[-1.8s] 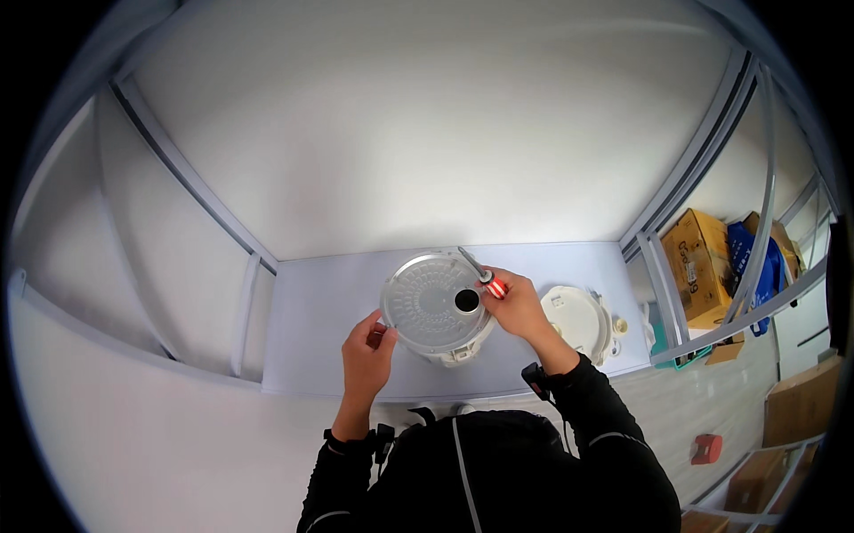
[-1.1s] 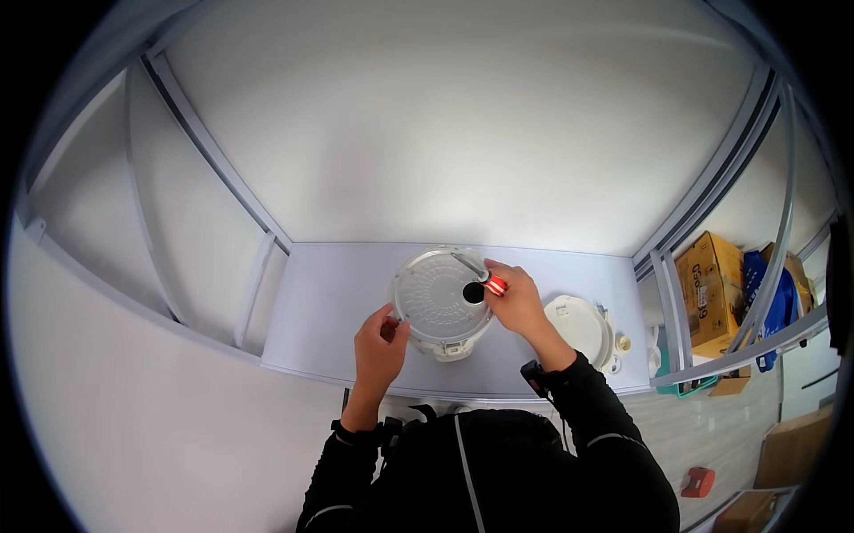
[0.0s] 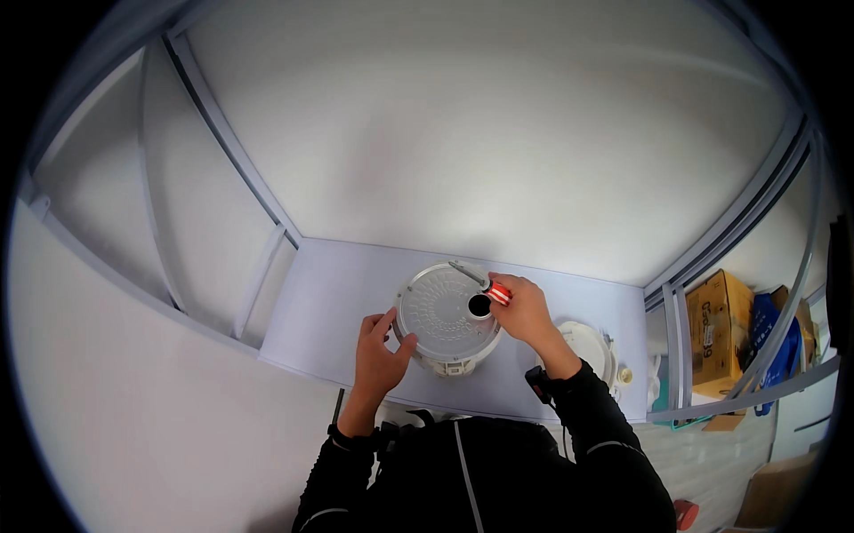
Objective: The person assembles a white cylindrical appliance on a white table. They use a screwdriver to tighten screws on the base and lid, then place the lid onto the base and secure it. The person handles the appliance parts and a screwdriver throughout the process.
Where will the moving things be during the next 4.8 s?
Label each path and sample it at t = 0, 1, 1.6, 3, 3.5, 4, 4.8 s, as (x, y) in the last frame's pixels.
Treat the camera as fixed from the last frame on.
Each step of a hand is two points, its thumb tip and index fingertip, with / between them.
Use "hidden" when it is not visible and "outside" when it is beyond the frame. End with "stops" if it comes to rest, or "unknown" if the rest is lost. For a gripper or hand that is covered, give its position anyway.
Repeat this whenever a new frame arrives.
red and white screwdriver: (492, 290) (497, 289) (507, 296) (493, 343) stops
round metal plate with a hole: (447, 312) (449, 313) (449, 313) (465, 306) stops
left hand: (412, 339)/(393, 311) (415, 341)/(394, 306) (424, 357)/(397, 309) (453, 355)/(444, 336) (444, 338)/(443, 329) (432, 345)/(432, 343) (433, 347)/(439, 339)
right hand: (494, 302)/(490, 280) (493, 298)/(490, 278) (496, 303)/(499, 288) (482, 352)/(488, 334) stops

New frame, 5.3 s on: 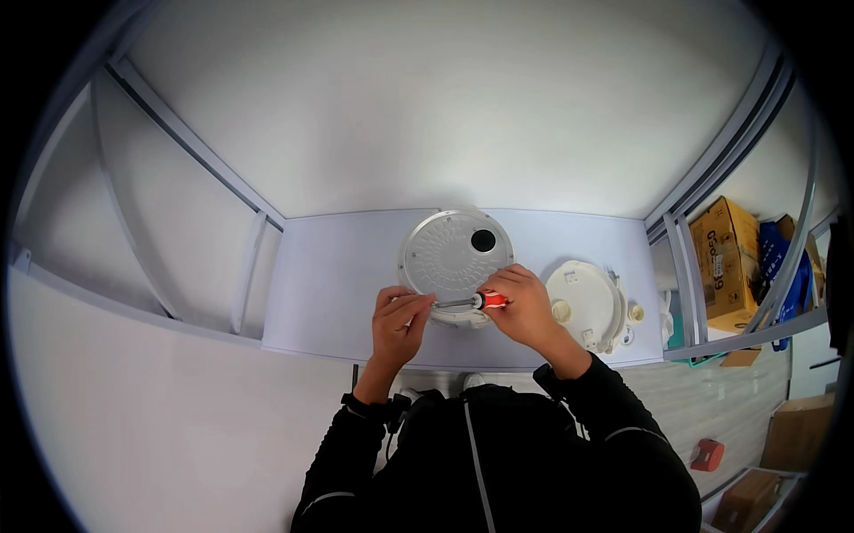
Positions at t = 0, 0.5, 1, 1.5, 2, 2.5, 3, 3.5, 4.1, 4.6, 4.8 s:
red and white screwdriver: (486, 301) (487, 299) (488, 299) (492, 306) (525, 298) (530, 283) (539, 345) (490, 331) (477, 315) stops
white cylindrical appliance base: (459, 317) (459, 317) (459, 317) (463, 320) (469, 319) (467, 320) (455, 324) (439, 327) stops
left hand: (427, 305)/(432, 296) (426, 308)/(430, 305) (427, 305)/(431, 299) (440, 311)/(443, 305) (444, 314)/(447, 310) (449, 313)/(451, 310) stops
right hand: (481, 306)/(483, 292) (480, 306)/(483, 290) (481, 305)/(483, 290) (500, 298)/(493, 288) (501, 308)/(516, 268) (520, 322)/(545, 295) (530, 354)/(583, 341) (479, 339)/(522, 311) (462, 324)/(500, 291) (455, 319)/(491, 285) (449, 317)/(487, 281)

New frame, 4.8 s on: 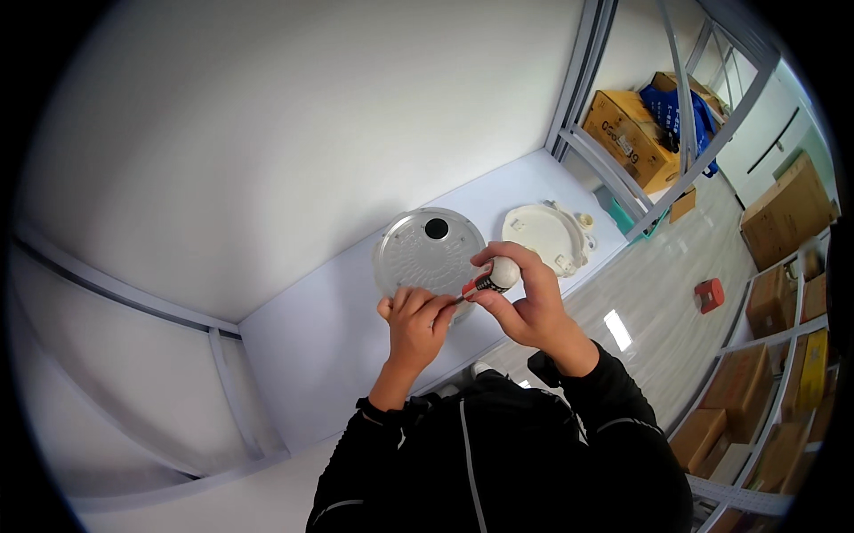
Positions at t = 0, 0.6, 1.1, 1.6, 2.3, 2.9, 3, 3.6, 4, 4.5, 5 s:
red and white screwdriver: (488, 280) (478, 282) (465, 282) (463, 286) (460, 282) (468, 275) (469, 275) (457, 288) (463, 278) (473, 277) (497, 299)
white cylindrical appliance base: (460, 312) (460, 312) (460, 312) (460, 312) (460, 312) (460, 312) (460, 312) (460, 312) (460, 312) (460, 312) (446, 330)
left hand: (453, 306)/(451, 301) (445, 309)/(444, 303) (449, 307)/(447, 303) (449, 306)/(446, 305) (451, 307)/(448, 306) (451, 307)/(448, 304) (451, 307)/(448, 305) (453, 307)/(448, 304) (448, 312)/(446, 300) (417, 308)/(396, 276) (439, 313)/(410, 289)
right hand: (470, 300)/(486, 249) (461, 291)/(459, 233) (439, 307)/(445, 240) (439, 310)/(444, 255) (435, 305)/(436, 255) (444, 292)/(445, 252) (452, 285)/(452, 243) (435, 307)/(432, 250) (443, 301)/(443, 230) (435, 290)/(472, 250) (470, 287)/(495, 273)

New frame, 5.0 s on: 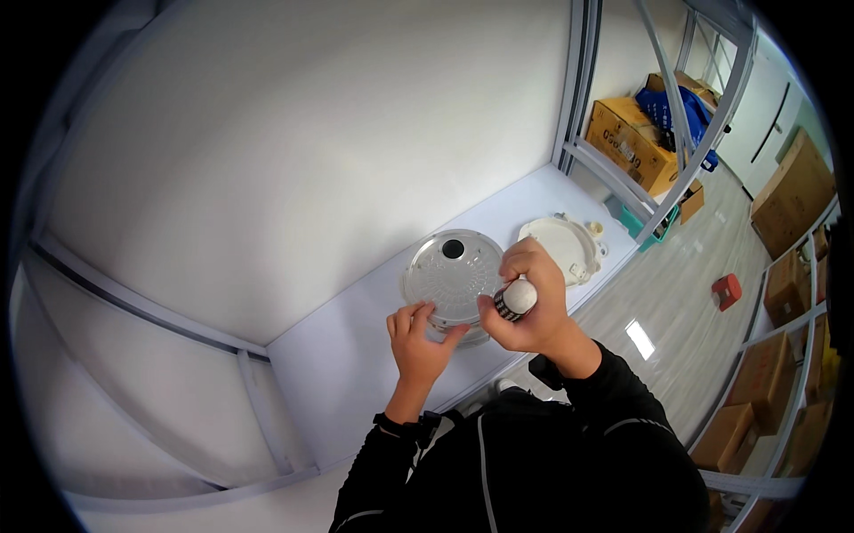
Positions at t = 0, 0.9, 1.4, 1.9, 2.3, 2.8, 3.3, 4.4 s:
red and white screwdriver: (512, 301) (490, 320) (493, 317) (503, 310) (506, 309) (523, 296) (518, 298) (502, 303)
white cylindrical appliance base: (468, 333) (483, 335) (483, 338) (492, 334) (492, 334) (495, 329) (491, 327) (486, 329)
left hand: (461, 326)/(432, 304) (453, 317)/(448, 319) (448, 317)/(444, 313) (466, 323)/(466, 318) stops
right hand: (488, 292)/(508, 276) (483, 325)/(479, 308) (486, 326)/(482, 308) (494, 317)/(488, 297) (495, 315)/(491, 296) (506, 301)/(505, 270) (506, 308)/(501, 283) (496, 313)/(490, 294)

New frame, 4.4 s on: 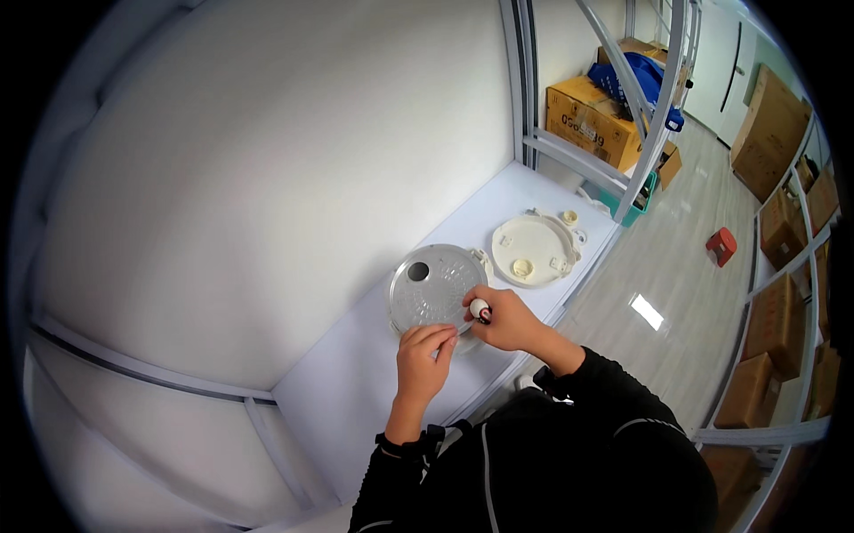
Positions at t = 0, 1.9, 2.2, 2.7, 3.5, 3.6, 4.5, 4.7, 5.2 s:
red and white screwdriver: (482, 313) (484, 309) (481, 307) (463, 311) (448, 312) (450, 308) (448, 317) stops
white cylindrical appliance base: (466, 342) (478, 331) stops
right hand: (477, 324)/(468, 306) (466, 320)/(479, 288) (464, 321)/(476, 286) (448, 330)/(453, 283) (448, 331)/(436, 277) (451, 322)/(442, 274) (452, 326)/(436, 294) (445, 339)/(429, 294) (441, 336)/(434, 282)

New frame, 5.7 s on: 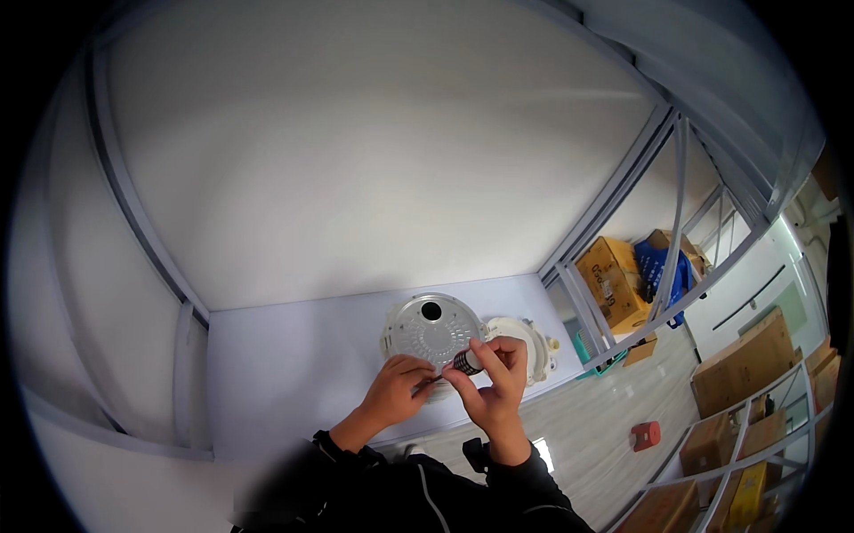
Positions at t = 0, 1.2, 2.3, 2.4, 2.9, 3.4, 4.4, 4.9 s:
red and white screwdriver: (460, 364) (465, 364) (467, 346) (466, 349) (494, 352) (549, 340) (497, 346) (504, 359)
round metal plate with a hole: (435, 334) (436, 337) (436, 334) (434, 334) (439, 336) (444, 341) (455, 335) (459, 336)
white cylindrical appliance base: (439, 390) (439, 390) (439, 390) (439, 390) (439, 390) (470, 377) (459, 383) (464, 382)
left hand: (431, 386)/(431, 378) (428, 387)/(433, 378) (432, 386)/(434, 377) (433, 384)/(435, 376) (452, 386)/(451, 379) (470, 382)/(465, 375) (438, 385)/(420, 355) (452, 383)/(433, 367)
right hand: (458, 369)/(473, 336) (467, 369)/(489, 324) (443, 359)/(477, 315) (444, 365)/(475, 319) (451, 366)/(494, 330) (517, 338)/(534, 315) (490, 357)/(481, 336) (494, 369)/(487, 345)

